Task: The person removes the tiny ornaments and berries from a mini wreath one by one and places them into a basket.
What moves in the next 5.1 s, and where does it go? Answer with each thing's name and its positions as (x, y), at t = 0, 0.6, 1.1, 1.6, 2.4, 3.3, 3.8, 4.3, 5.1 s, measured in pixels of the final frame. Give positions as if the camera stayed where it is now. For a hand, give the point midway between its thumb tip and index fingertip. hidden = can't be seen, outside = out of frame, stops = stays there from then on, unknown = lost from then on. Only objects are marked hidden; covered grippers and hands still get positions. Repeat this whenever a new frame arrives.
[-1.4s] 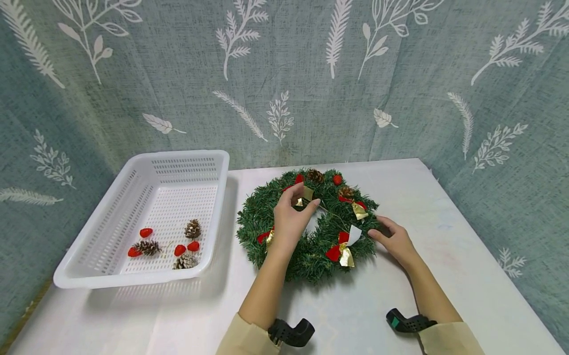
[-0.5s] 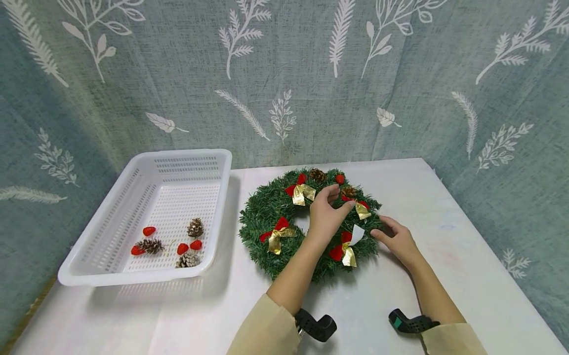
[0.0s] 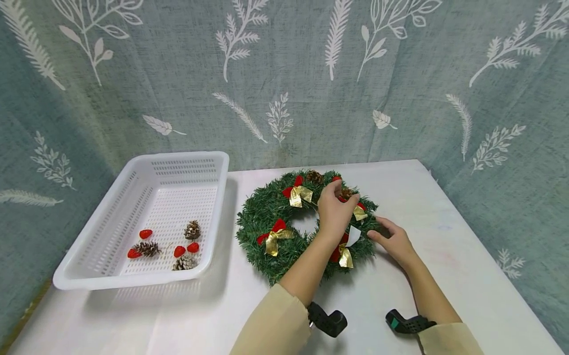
golden brown pine cone: (346, 194) (346, 194) (346, 194) (344, 193) (343, 193) (352, 191) (359, 191) (362, 191) (349, 192)
left hand: (342, 186) (341, 189) (341, 191) (339, 190) (338, 192) (348, 188) (354, 190) (356, 189) (344, 190)

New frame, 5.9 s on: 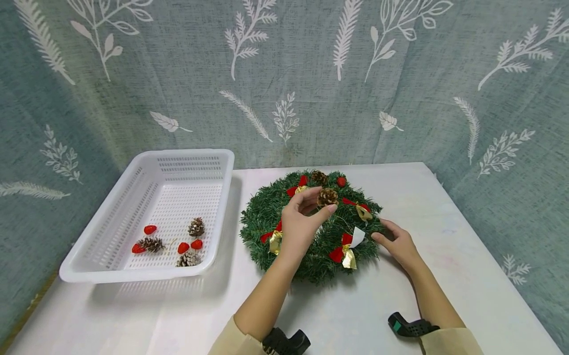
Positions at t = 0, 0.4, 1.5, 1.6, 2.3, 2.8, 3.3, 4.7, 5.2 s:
golden brown pine cone: (327, 197) (309, 197) (260, 198) (255, 197) (228, 193) (207, 195) (183, 197) (156, 205) (161, 223)
left hand: (320, 197) (302, 197) (251, 197) (247, 196) (222, 194) (202, 193) (179, 196) (150, 202) (160, 198)

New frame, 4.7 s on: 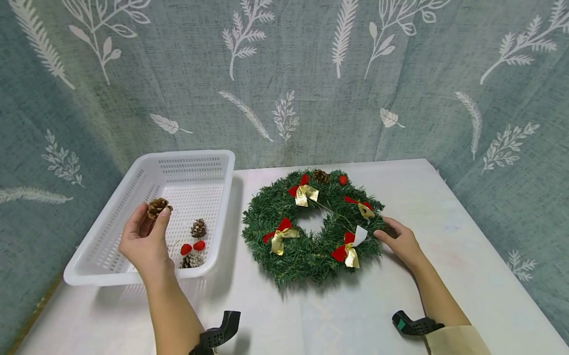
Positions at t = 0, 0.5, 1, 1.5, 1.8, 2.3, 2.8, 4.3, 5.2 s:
golden brown pine cone: (157, 208) (162, 226) (167, 245) (172, 264) stops
left hand: (152, 205) (161, 200) (184, 197) (197, 196) (207, 194) (219, 191) (251, 177) (320, 150) (330, 167)

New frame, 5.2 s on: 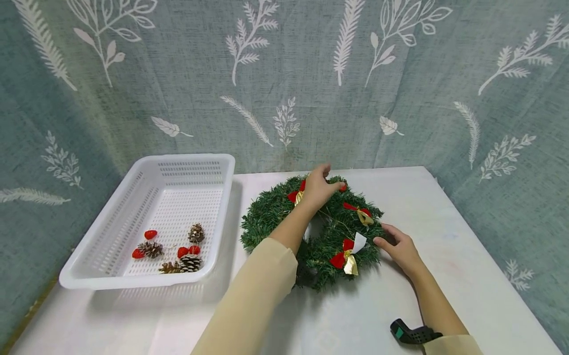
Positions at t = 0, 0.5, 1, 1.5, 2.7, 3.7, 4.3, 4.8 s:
small red strawberry ornament: (343, 187) (343, 187) (343, 188) (341, 188) (336, 186) (339, 192) (337, 200) (329, 206)
left hand: (330, 172) (341, 181) (338, 187) (335, 188) (333, 186) (337, 191) (335, 197) (327, 205)

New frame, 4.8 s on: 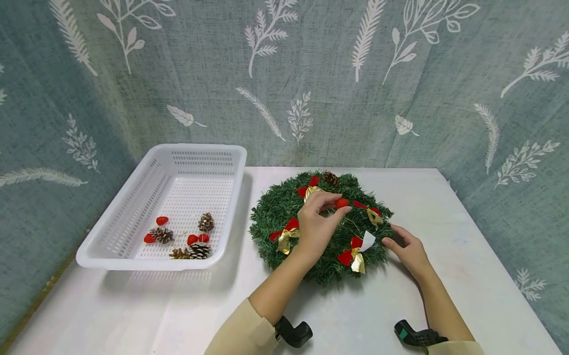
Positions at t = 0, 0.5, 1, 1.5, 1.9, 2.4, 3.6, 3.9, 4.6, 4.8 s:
small red strawberry ornament: (341, 203) (329, 209) (315, 207) (303, 205) (294, 203) (271, 196) (219, 191) (200, 191) (182, 194) (183, 194)
left hand: (339, 202) (326, 209) (310, 206) (299, 203) (291, 201) (267, 194) (212, 186) (193, 186) (179, 188) (179, 188)

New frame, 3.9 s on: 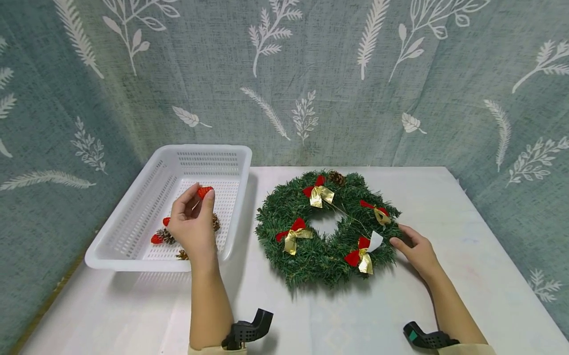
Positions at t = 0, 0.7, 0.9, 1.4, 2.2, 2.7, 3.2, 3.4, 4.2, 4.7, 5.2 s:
small red strawberry ornament: (205, 192) (188, 195) (189, 195) (190, 196) (221, 244) stops
left hand: (199, 187) (185, 189) (185, 189) (186, 189) (193, 187) (216, 186) (234, 186) (243, 186) (284, 182) (299, 175) (315, 162)

